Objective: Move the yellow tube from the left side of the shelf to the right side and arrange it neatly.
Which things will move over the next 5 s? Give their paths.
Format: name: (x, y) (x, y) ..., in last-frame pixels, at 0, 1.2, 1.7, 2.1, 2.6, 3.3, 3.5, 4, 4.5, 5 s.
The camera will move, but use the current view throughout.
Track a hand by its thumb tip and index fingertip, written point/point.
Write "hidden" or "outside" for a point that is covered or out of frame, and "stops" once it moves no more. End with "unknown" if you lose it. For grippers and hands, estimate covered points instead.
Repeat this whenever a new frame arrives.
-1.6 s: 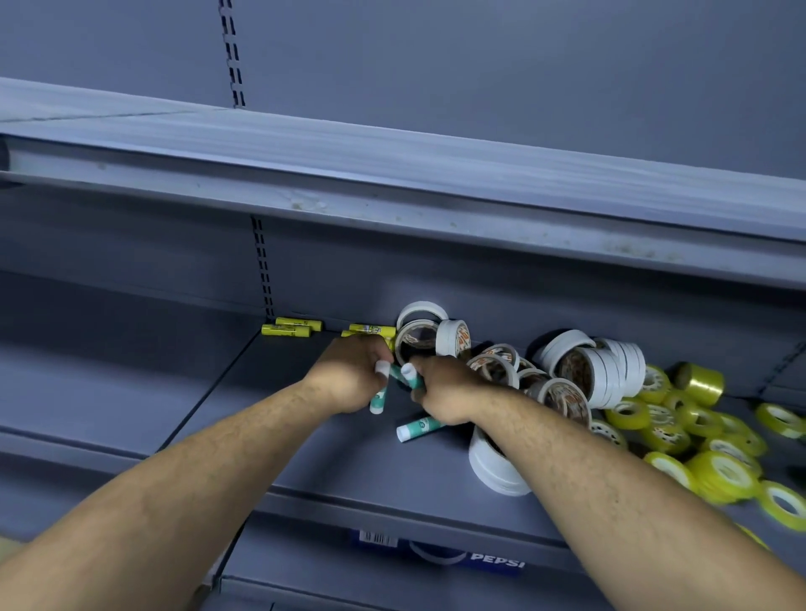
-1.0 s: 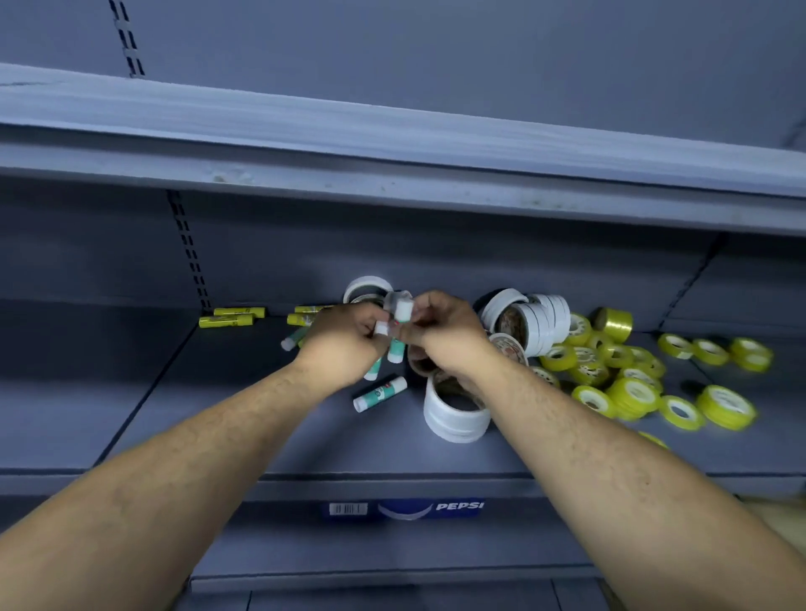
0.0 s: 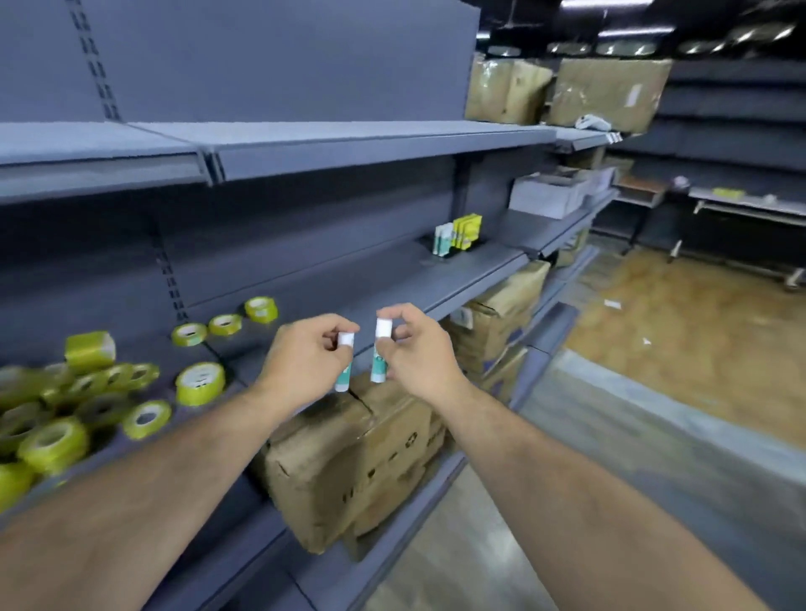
green and white glue stick: (344, 362) (492, 246) (455, 238) (450, 241) (449, 242) (455, 236) (455, 237) hidden hidden hidden
green and white glue stick: (380, 350) (515, 237) (482, 222) (471, 220) (466, 225) (460, 232) (461, 231) (461, 232) hidden hidden
left hand: (344, 345)/(360, 332) (495, 234)/(499, 227) (457, 226)/(458, 222) (451, 234)/(454, 232) (450, 235)/(454, 233) (454, 218)/(449, 213) (455, 216)/(443, 202) (460, 225)/(444, 207) (450, 232)/(428, 212) (424, 258)/(385, 237)
right hand: (383, 337)/(376, 321) (511, 236)/(510, 225) (477, 219)/(477, 209) (467, 217)/(465, 208) (461, 219)/(460, 216) (456, 224)/(455, 226) (457, 225)/(459, 227) (461, 226)/(451, 220) (451, 226)/(436, 214) (419, 258)/(396, 245)

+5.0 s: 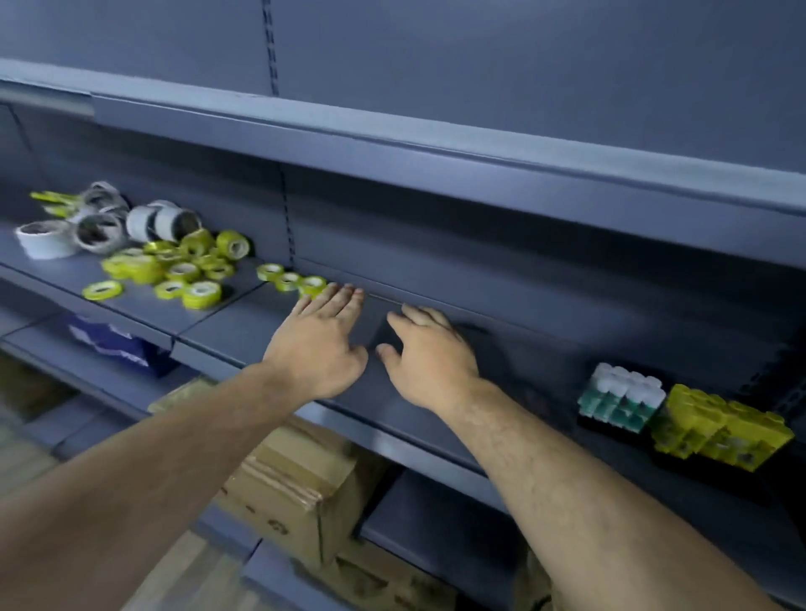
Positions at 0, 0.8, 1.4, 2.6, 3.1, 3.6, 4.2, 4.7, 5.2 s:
yellow glue tube: hidden (40, 195) (40, 195) (40, 195) (40, 195) (21, 190) outside (9, 179) (11, 209)
yellow glue tube: hidden (56, 194) (56, 194) (56, 194) (53, 196) (50, 199) (25, 187) (25, 182) (25, 217)
left hand: (357, 340)/(357, 282) outside outside (1, 193)/(22, 182) (24, 212)/(50, 189) (12, 209)/(22, 206) (2, 182)/outside (17, 172)/(12, 163) (20, 200)/(9, 192)
right hand: (377, 340)/(389, 306) outside/(1, 262) outside (20, 194)/(35, 194) (39, 202)/(51, 195) (45, 202)/(54, 194) (18, 184)/(15, 178) (23, 173)/(15, 162) (17, 202)/(30, 192)

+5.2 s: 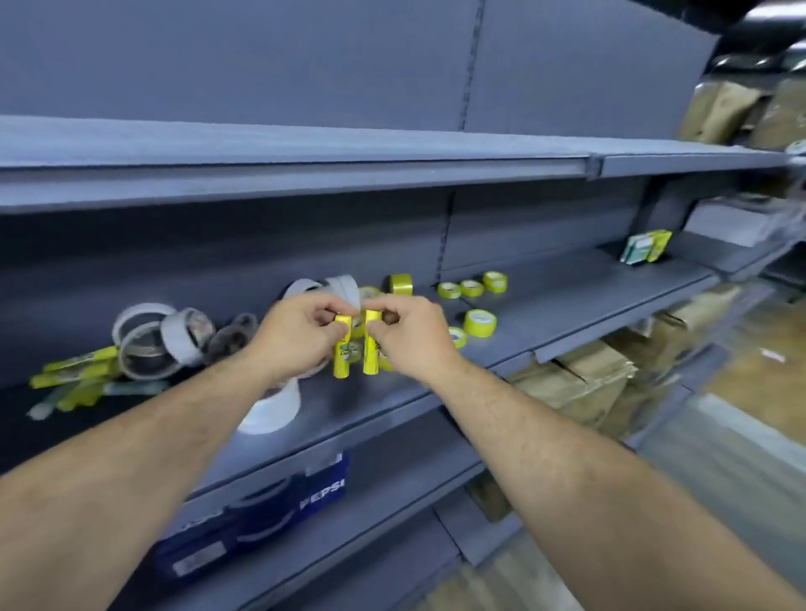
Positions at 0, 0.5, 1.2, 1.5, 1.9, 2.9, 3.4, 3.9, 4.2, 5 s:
yellow glue tube: (343, 345) (598, 338) (761, 297) (767, 275) (719, 250) (667, 247) (664, 250) (666, 249) (665, 248) hidden
yellow glue tube: (371, 341) (629, 349) (782, 306) (791, 281) (742, 256) (691, 235) (683, 236) (671, 242) stops
left hand: (340, 329)/(354, 319) (593, 323)/(617, 316) (761, 287)/(781, 279) (766, 266)/(784, 261) (717, 242)/(726, 238) (670, 241)/(673, 238) (664, 241)/(668, 241) (669, 236)/(667, 236) (674, 227)/(661, 209) (678, 233)/(662, 214)
right hand: (373, 323)/(363, 307) (636, 334)/(621, 319) (791, 296)/(775, 287) (798, 271)/(786, 263) (744, 250)/(736, 243) (690, 228)/(684, 222) (682, 229)/(678, 223) (670, 236)/(667, 236) (669, 239)/(668, 240) (682, 246)/(669, 233)

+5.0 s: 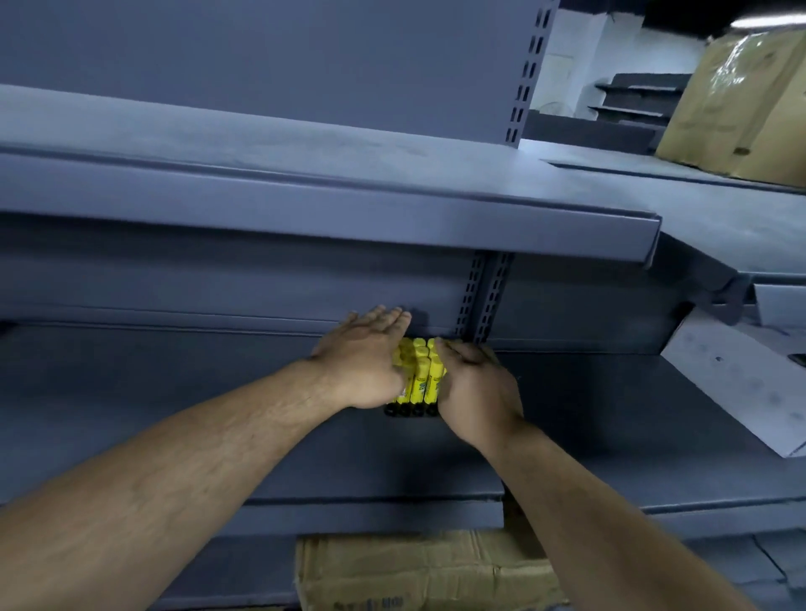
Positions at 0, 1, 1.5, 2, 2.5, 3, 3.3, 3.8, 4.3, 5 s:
left hand: (400, 363)/(407, 306) outside outside outside outside outside outside outside outside outside
right hand: (455, 394)/(443, 353) outside outside outside outside outside outside outside outside outside

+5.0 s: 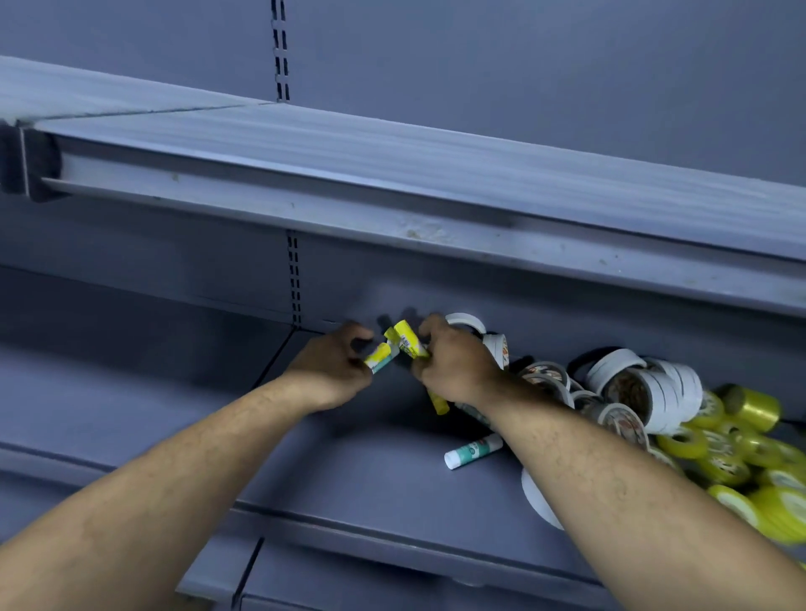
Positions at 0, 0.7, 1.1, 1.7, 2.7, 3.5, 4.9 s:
yellow glue tube: (378, 355) (389, 376) (507, 397) outside outside outside outside
yellow glue tube: (412, 341) (429, 373) (553, 407) outside hidden outside outside
left hand: (363, 365)/(372, 337) (390, 361)/(403, 339) (524, 387)/(553, 369) outside unknown
right hand: (416, 359)/(421, 338) (428, 360)/(428, 340) (571, 394)/(565, 355) outside unknown

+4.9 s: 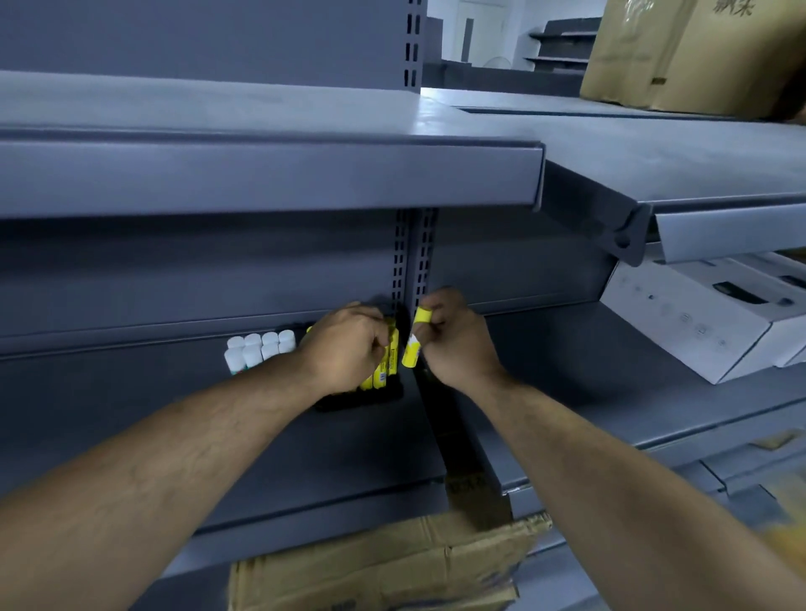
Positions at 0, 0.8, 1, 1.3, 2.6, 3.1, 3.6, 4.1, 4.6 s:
yellow glue tube: (416, 338) (393, 363) (392, 364) (392, 365) hidden hidden hidden hidden hidden
left hand: (378, 346)/(383, 354) (371, 340)/(387, 284) (371, 345)/(383, 280) (369, 356)/(381, 292) unknown
right hand: (421, 322)/(420, 304) (393, 351)/(394, 341) (393, 352)/(395, 350) (397, 351)/(394, 352) outside unknown

